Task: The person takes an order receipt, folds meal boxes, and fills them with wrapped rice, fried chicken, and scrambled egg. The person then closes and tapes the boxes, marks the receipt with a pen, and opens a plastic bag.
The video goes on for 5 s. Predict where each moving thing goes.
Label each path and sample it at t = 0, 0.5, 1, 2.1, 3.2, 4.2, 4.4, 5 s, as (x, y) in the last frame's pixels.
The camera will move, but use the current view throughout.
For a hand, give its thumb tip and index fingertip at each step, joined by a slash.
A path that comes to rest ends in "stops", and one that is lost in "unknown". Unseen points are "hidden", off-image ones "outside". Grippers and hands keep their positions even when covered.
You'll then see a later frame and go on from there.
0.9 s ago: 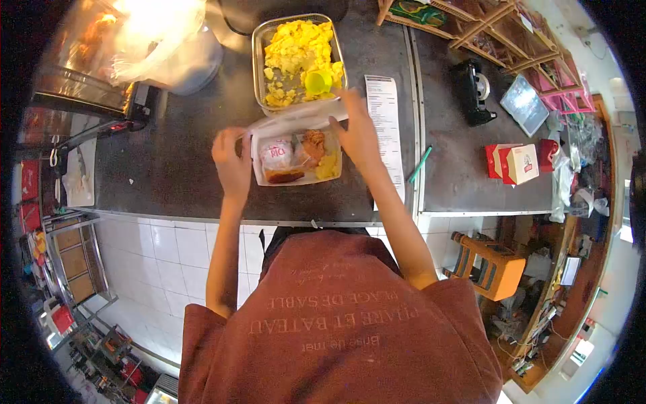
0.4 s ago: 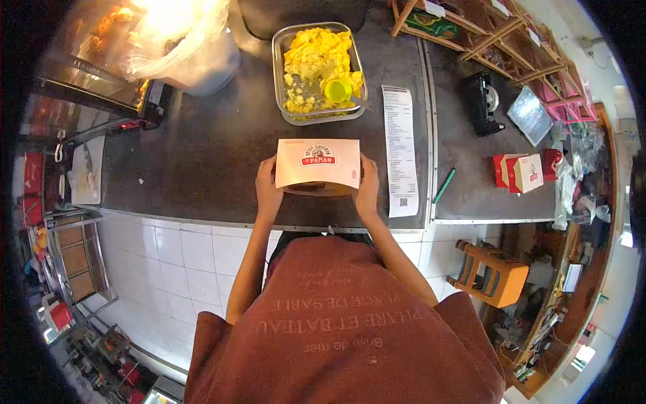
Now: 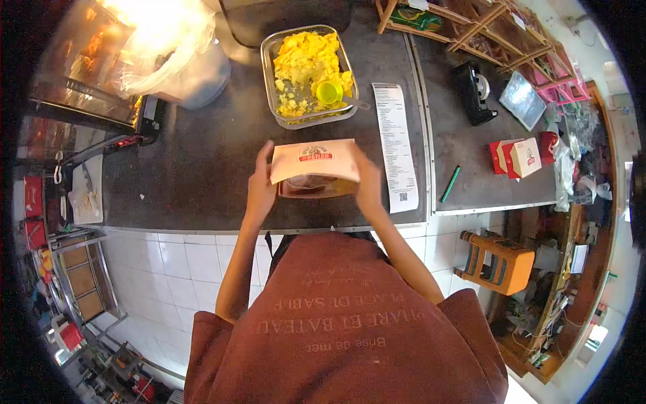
white and red meal box: (315, 168) (318, 177) (319, 174) (324, 164) (371, 162) (531, 262) (551, 245) (563, 167)
left hand: (278, 172)/(274, 150) (296, 204)/(284, 169) (302, 209)/(303, 178) (307, 199)/(313, 175) (358, 195)/(344, 172) (510, 272)/(513, 255) (533, 254)/(538, 236) (552, 178)/(556, 167)
right hand: (357, 170)/(355, 146) (340, 203)/(340, 163) (342, 202)/(336, 168) (478, 114)/(507, 111) (473, 127)/(467, 140) (513, 262)/(512, 261) (539, 242)/(535, 247) (564, 188)/(569, 181)

